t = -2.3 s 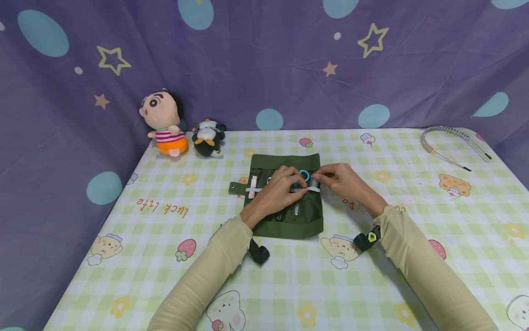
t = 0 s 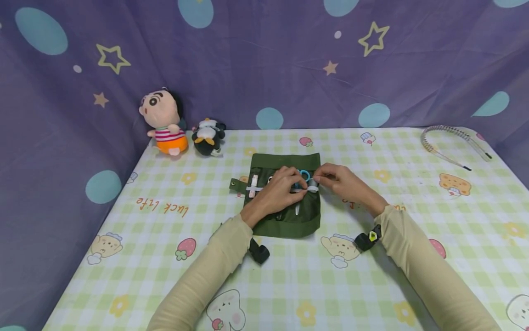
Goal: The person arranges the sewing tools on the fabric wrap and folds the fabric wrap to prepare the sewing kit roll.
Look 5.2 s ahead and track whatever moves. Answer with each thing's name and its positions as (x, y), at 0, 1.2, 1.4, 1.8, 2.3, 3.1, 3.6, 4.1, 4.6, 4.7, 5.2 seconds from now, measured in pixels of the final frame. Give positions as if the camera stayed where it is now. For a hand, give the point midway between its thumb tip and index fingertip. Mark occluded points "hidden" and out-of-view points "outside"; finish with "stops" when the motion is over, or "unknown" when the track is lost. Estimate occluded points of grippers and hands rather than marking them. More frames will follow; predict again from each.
left hand: (300, 191) (300, 193) (300, 193) (301, 193) (301, 193) (283, 195) (252, 208) (232, 223) (235, 230) stops
right hand: (308, 180) (307, 182) (307, 182) (308, 184) (307, 185) (313, 170) (319, 161) (318, 156) (314, 155) (314, 155) (309, 153)

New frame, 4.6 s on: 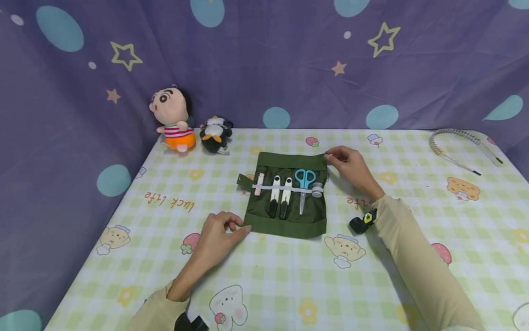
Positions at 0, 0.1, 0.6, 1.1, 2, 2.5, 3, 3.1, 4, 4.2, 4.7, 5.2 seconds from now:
gray thread spool: (317, 189) (317, 189) (317, 189) (319, 195) (318, 210) (312, 212) (308, 214) stops
green fabric sewing kit wrap: (288, 195) (288, 195) (289, 194) (290, 195) (297, 194) (301, 191) stops
left hand: (240, 227) (240, 227) (240, 230) (237, 221) (237, 184) (245, 168) (251, 161) (252, 160) (253, 159) (251, 160) (265, 217) (258, 228)
right hand: (320, 155) (320, 155) (315, 153) (323, 159) (346, 187) (347, 204) (345, 217) (344, 219) (343, 223) (343, 223) (338, 225) (338, 226)

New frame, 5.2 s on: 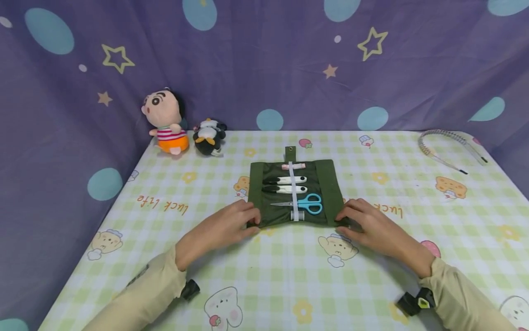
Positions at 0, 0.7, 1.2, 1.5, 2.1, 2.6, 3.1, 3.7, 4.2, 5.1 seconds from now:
left hand: (252, 229) (249, 223) (247, 212) (246, 206) (247, 199) (248, 198) (249, 196) (249, 201) (249, 206) (246, 192)
right hand: (331, 226) (332, 221) (333, 215) (333, 209) (330, 198) (328, 196) (329, 196) (325, 205) (325, 203) (329, 190)

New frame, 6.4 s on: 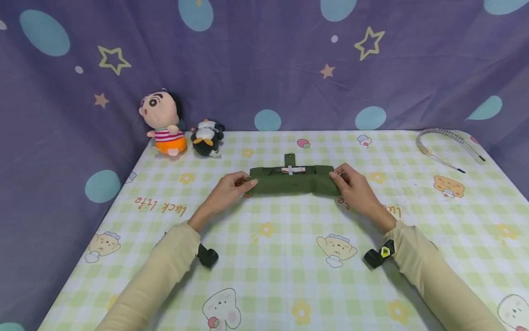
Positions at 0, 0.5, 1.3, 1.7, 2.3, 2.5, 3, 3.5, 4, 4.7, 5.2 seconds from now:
right hand: (325, 176) (325, 185) (323, 179) (322, 180) (321, 180) (322, 179) (298, 163) (286, 158) (284, 158) (286, 172) (287, 183)

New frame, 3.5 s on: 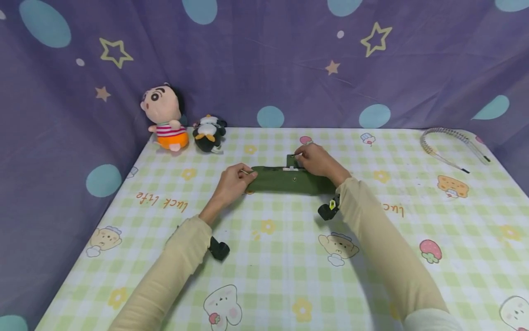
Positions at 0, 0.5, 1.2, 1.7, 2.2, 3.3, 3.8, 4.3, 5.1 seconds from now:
right hand: (289, 155) (287, 155) (289, 170) (290, 180) (289, 184) (287, 186) (288, 184) (287, 186) (288, 181)

